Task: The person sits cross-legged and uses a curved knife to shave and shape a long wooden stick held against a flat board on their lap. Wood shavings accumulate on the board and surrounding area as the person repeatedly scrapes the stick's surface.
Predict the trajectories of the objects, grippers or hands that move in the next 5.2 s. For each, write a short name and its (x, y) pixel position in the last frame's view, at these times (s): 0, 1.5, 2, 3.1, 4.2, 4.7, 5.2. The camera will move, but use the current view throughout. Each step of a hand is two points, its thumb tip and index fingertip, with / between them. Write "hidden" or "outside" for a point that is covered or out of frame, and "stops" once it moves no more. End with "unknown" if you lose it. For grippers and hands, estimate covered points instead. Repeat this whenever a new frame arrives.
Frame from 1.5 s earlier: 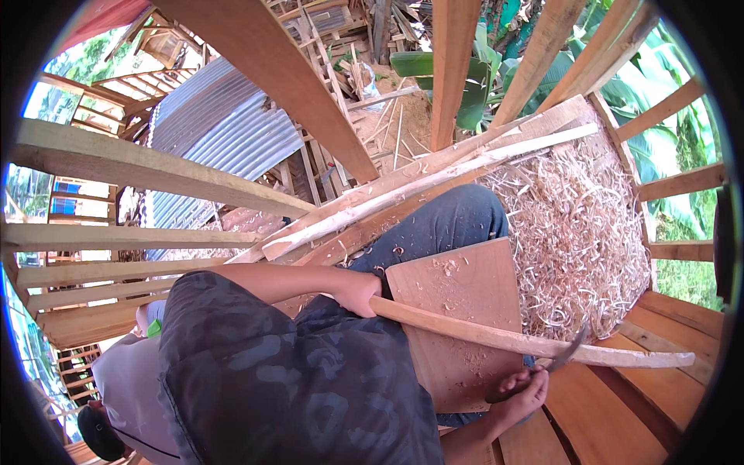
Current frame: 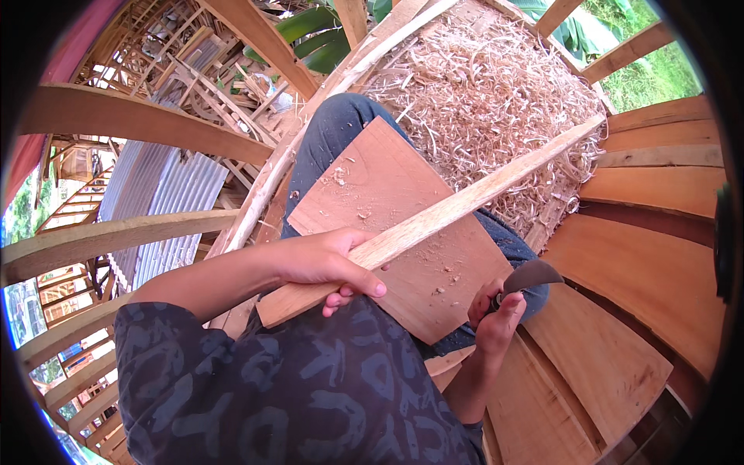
long wooden stick: (448, 210) (468, 228) (471, 224) (482, 208) (488, 193) (484, 195) (489, 185)
curved knife: (521, 280) (428, 281) (433, 268) (449, 246) (447, 236) (412, 245) (442, 225)
left hand: (382, 290)/(381, 271) (364, 331)/(381, 299) (363, 334)/(381, 300) (354, 328)/(365, 295) (342, 318)/(350, 283) (335, 318)/(345, 286) (332, 316)/(344, 282)
right hand: (517, 294)/(483, 310) (417, 300)/(450, 324) (429, 286)/(461, 310) (433, 270)/(465, 291) (434, 255)/(458, 281) (411, 270)/(439, 296) (447, 247)/(461, 272)

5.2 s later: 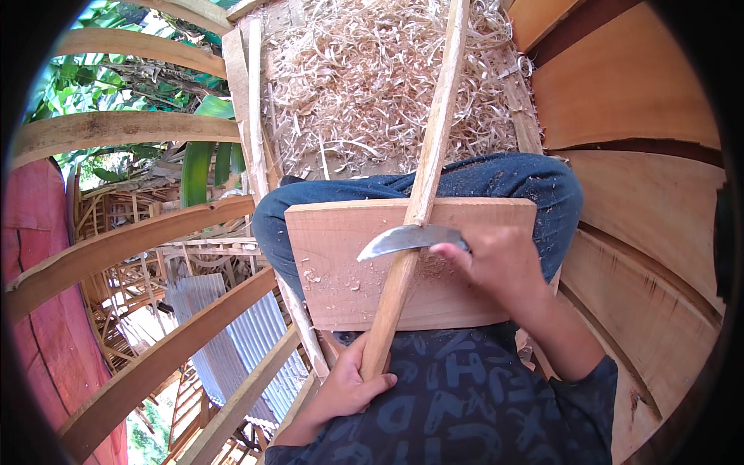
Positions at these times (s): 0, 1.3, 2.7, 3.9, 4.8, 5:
curved knife: (421, 237) (432, 202) (407, 207) (398, 173) (407, 145) (467, 49)
left hand: (397, 378)/(391, 340) (389, 376)/(382, 343) (373, 386)/(366, 347) (353, 391)/(354, 354) (344, 387)/(344, 349) (344, 385)/(343, 347)
right hand: (438, 257)/(476, 256) (424, 258)/(464, 260) (425, 237)/(465, 239) (427, 165)/(467, 177) (426, 157)/(465, 162) (476, 88)/(484, 97)

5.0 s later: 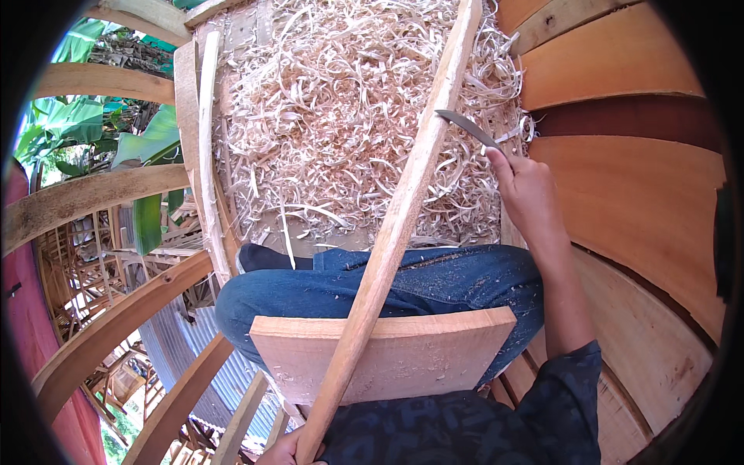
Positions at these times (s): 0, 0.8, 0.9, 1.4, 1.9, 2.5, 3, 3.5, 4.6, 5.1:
long wooden stick: (400, 221) (402, 203) (400, 210) (398, 209) (393, 203) (393, 205) (406, 199) (407, 207) (398, 202) (390, 193)
curved knife: (472, 129) (389, 225) (370, 279) (432, 148) (439, 120) (436, 105) (403, 197) (434, 110) (434, 124) (434, 128)
left hand: outside/(321, 429) (326, 464)/(321, 426) (325, 463)/(321, 426) (317, 462)/(316, 425) (316, 462)/(313, 437) (315, 459)/(313, 429) (317, 459)/(313, 423) (318, 455)/(312, 419) (314, 453)/(311, 416) (302, 451)/(302, 422)
right hand: (475, 194)/(478, 194) (420, 226)/(453, 234) (404, 240)/(444, 237) (435, 183)/(465, 194) (437, 167)/(457, 187) (443, 147)/(461, 163) (424, 175)/(447, 173) (447, 130)/(470, 153) (451, 135)/(469, 143) (454, 126)/(468, 133)

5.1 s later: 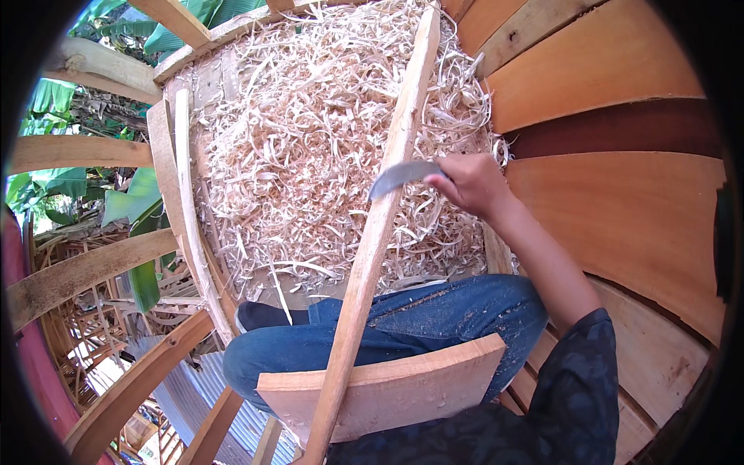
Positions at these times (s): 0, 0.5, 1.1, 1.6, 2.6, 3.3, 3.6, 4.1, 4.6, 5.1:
long wooden stick: (375, 235) (366, 236) (361, 233) (362, 271) (389, 365) (392, 378) (386, 396) (409, 380) (406, 390) (414, 379)
curved knife: (409, 172) (398, 195) (392, 167) (546, 232) (413, 392) (431, 411) (434, 409) (407, 445) (449, 383) (417, 429)
left hand: outside/(320, 459) outside/(320, 453) outside/(316, 449) outside outside/(375, 464) outside/(371, 461) outside outside/(389, 462) outside outside
right hand: (428, 169)/(443, 170) (423, 152)/(437, 167) (416, 176)/(429, 183) (530, 247)/(515, 271) (423, 408)/(445, 398) (429, 429)/(453, 416) (432, 427)/(455, 415) (411, 457)/(448, 440) (449, 410)/(482, 396) (418, 441)/(458, 424)

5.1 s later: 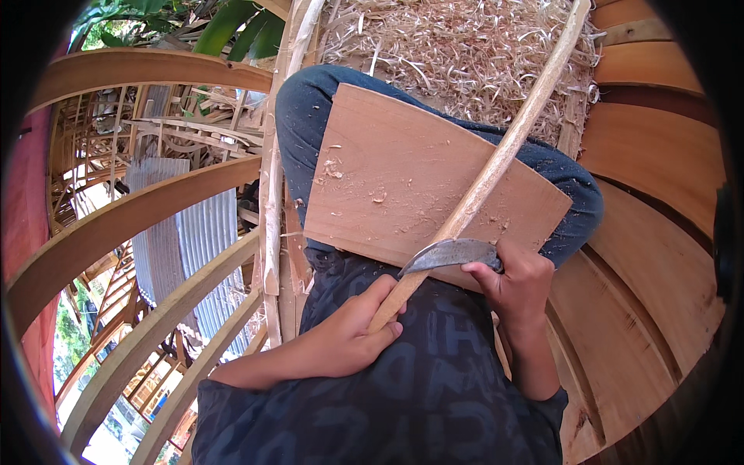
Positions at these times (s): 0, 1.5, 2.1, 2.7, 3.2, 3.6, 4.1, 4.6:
long wooden stick: (502, 157) (497, 158) (497, 169) (496, 178) (492, 177) (505, 174) (507, 158) (506, 162)
curved knife: (458, 252) (454, 248) (428, 281) (406, 306) (444, 257) (405, 324) (462, 242) (486, 220)
left hand: (402, 327)/(400, 307) (401, 331)/(400, 312) (402, 338)/(406, 313) (408, 344)/(412, 316) (406, 335)/(406, 314) (408, 338)/(407, 316) (410, 335)/(407, 315) (407, 345)/(403, 324)
right hand: (455, 267)/(502, 270) (447, 276)/(495, 279) (436, 289)/(478, 283) (433, 294)/(475, 293) (440, 288)/(479, 284) (430, 300)/(474, 290) (450, 273)/(488, 274) (464, 255)/(499, 262)

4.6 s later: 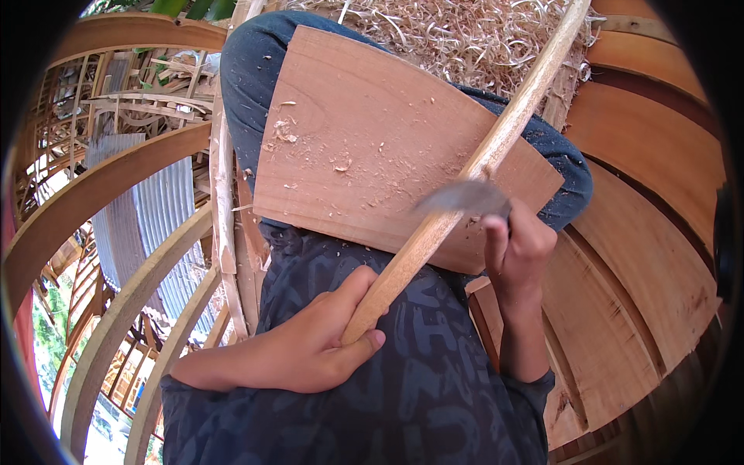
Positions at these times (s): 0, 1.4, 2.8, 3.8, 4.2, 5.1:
long wooden stick: (505, 134) (499, 148) (489, 151) (484, 149) (485, 157) (476, 153)
curved knife: (474, 198) (404, 285) (379, 302) (472, 188) (402, 251) (362, 299)
left hand: (382, 343)/(376, 319) (379, 344)/(382, 311) (374, 341)/(374, 316) (375, 345)/(375, 314) (372, 350)/(373, 317) (365, 355)/(369, 321)
right hand: (448, 238)/(485, 246) (421, 277)/(466, 271) (415, 277)/(463, 262) (459, 209)/(491, 214) (425, 252)/(462, 250) (410, 254)/(453, 245)

